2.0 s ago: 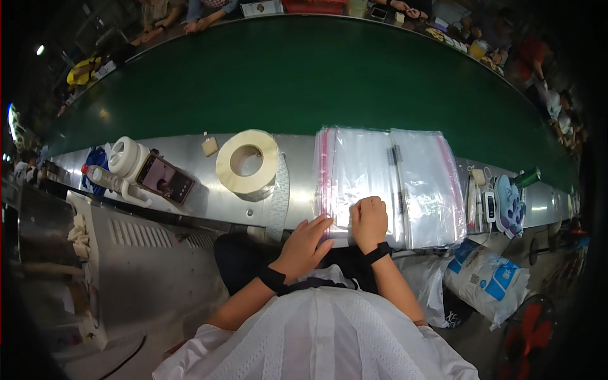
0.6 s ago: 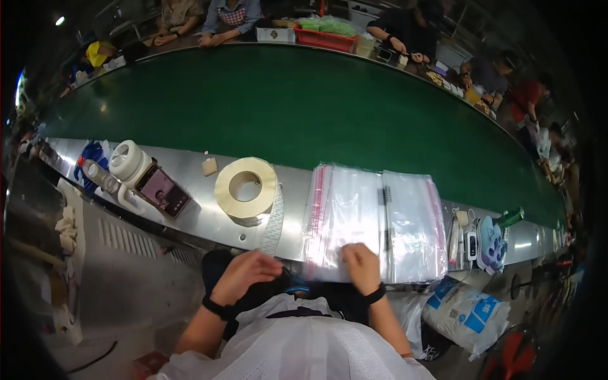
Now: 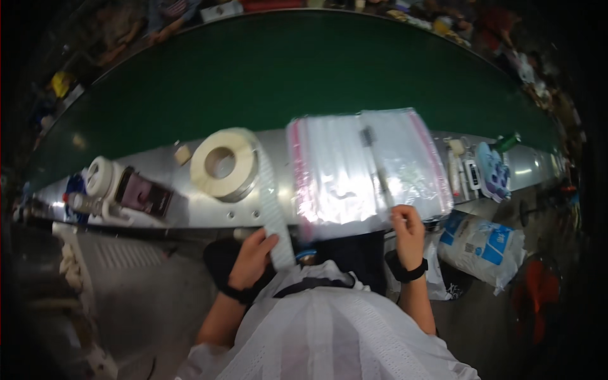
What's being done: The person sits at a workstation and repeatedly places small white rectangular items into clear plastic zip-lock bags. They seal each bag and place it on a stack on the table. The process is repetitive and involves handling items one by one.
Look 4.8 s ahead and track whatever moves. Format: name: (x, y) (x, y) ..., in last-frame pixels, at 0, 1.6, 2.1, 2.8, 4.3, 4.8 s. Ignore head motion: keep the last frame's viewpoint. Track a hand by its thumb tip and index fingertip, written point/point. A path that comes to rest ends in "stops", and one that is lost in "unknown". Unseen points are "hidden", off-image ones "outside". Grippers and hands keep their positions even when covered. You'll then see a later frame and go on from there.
clear bag with pink strip: hidden (330, 173) (332, 168) (340, 166) (402, 166) (402, 166)
small white label: hidden (295, 242) (327, 239) hidden hidden hidden
left hand: (275, 235)/(281, 231) (291, 232)/(290, 230) (323, 231)/(316, 210) (350, 176)/(349, 174) unknown
right hand: (398, 220)/(395, 217) (305, 244)/(307, 242) (326, 197)/(338, 191) (382, 177)/(376, 179) (429, 180)/(435, 171) (349, 193)/(347, 184)

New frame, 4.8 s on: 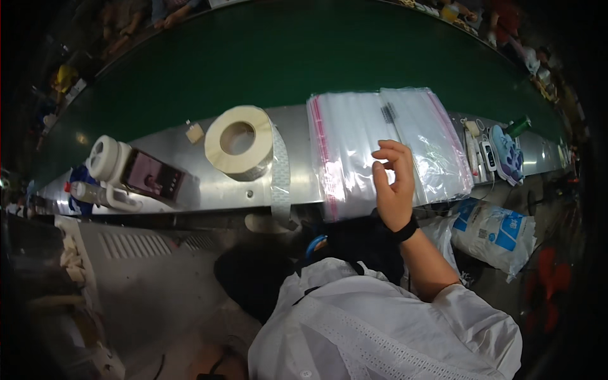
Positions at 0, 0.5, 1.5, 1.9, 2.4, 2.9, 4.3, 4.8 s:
clear bag with pink strip: hidden hidden (355, 161) (355, 161) (355, 161) (355, 161) (351, 152) (411, 117)
small white label: hidden hidden hidden hidden (305, 249) (298, 226) hidden hidden
right hand: (380, 167)/(378, 157) (387, 196)/(384, 189) (335, 252)/(337, 251) (324, 260)/(327, 256) (315, 246)/(316, 247) (326, 238)/(328, 238) (366, 199)/(368, 181) (452, 152)/(448, 155)

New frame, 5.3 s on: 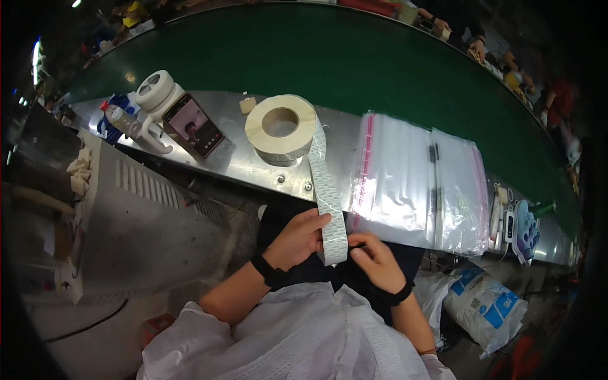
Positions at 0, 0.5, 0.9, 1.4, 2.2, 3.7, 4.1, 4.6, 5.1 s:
clear bag with pink strip: (395, 180) (395, 180) (395, 180) (395, 180) (399, 171) (460, 194) stops
small white label: hidden hidden (341, 239) (338, 212) (410, 173) hidden hidden hidden hidden
left hand: (328, 215)/(339, 215) (330, 227)/(327, 212) (347, 240)/(344, 232) (332, 208)/(332, 207) (402, 172)/(408, 183) (334, 211)/(343, 213) (291, 168)/(292, 159) (347, 254)/(342, 245) (350, 255)/(350, 244)
right hand: (360, 250)/(358, 247) (346, 248)/(349, 250) (347, 244)/(348, 243) (374, 236)/(374, 236) (418, 200)/(414, 203) (351, 246)/(347, 242) (363, 273)/(367, 274) (344, 255)/(341, 254) (346, 257)/(351, 255)

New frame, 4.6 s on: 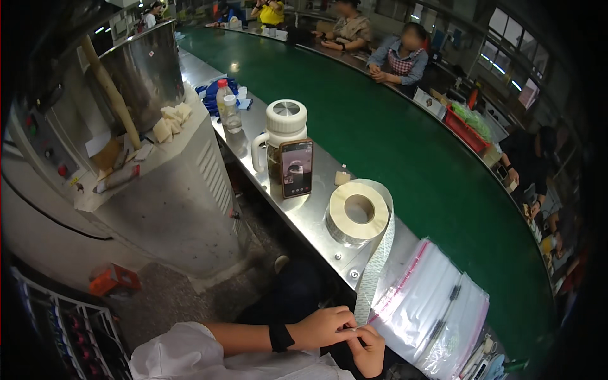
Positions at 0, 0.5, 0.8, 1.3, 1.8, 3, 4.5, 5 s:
clear bag with pink strip: (416, 299) (416, 299) (416, 299) (416, 299) (421, 293) (419, 293) (425, 288) (424, 295)
small white label: hidden hidden (352, 337) (365, 311) (376, 341) hidden (419, 311) hidden
left hand: (353, 336)/(353, 327) (356, 337)/(361, 329) (358, 341)/(363, 333) (365, 312)/(370, 307) (374, 339)/(385, 309) unknown
right hand: (352, 336)/(350, 333) (351, 337)/(354, 338) (355, 338)/(358, 342) (356, 344)/(357, 347) (403, 315)/(410, 318) (408, 315)/(409, 317) (441, 319)/(435, 315) (407, 329)/(425, 315)

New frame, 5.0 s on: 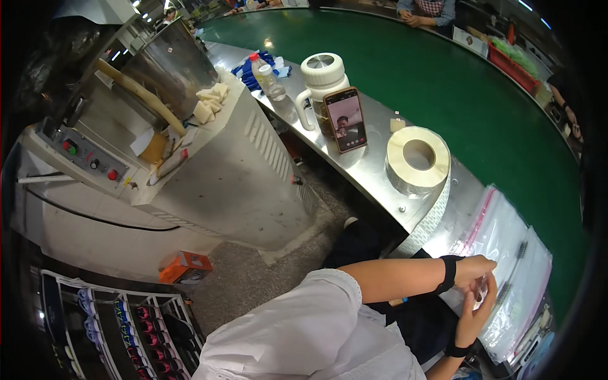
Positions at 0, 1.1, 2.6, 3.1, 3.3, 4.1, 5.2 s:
clear bag with pink strip: (489, 252) (519, 304) (524, 292) (524, 292) (524, 292) (524, 292) hidden
small white label: hidden hidden hidden (411, 299) (409, 297) (432, 292) (483, 281)
left hand: (494, 265)/(488, 281) (391, 266)/(391, 268) (415, 291)/(418, 290) (414, 289)/(418, 277) (414, 280)/(422, 259) (427, 284)/(441, 270) (490, 272)/(478, 272)
right hand: (471, 292)/(490, 276) (498, 367)/(497, 366) (420, 302)/(419, 301) (423, 296)/(421, 295) (419, 298)/(419, 296) (453, 286)/(457, 287) (475, 275)/(479, 272)

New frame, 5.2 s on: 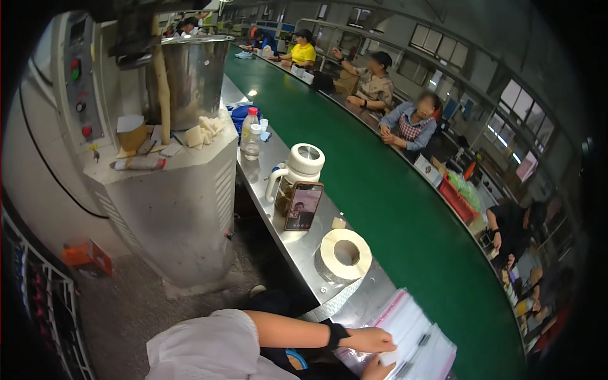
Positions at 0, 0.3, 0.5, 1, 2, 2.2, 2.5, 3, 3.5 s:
clear bag with pink strip: (388, 332) (396, 330) (397, 336) (391, 332) (430, 366) stops
small white label: hidden hidden hidden hidden hidden hidden hidden (325, 358) (342, 335)
left hand: (395, 350)/(383, 351) (402, 336)/(401, 345) (400, 344)/(397, 350) (396, 337)/(390, 351) (333, 336)/(337, 341) (336, 330)/(339, 333) (335, 331)/(342, 318) (333, 352)/(332, 349) (344, 323)/(342, 325)
right hand: (378, 355)/(382, 353) (394, 357)/(393, 353) (415, 368)/(412, 365) (361, 368)/(382, 355) (339, 366)/(337, 359) (329, 359)/(326, 356) (323, 364)/(321, 365) (330, 356)/(329, 358) (337, 365)/(344, 362)

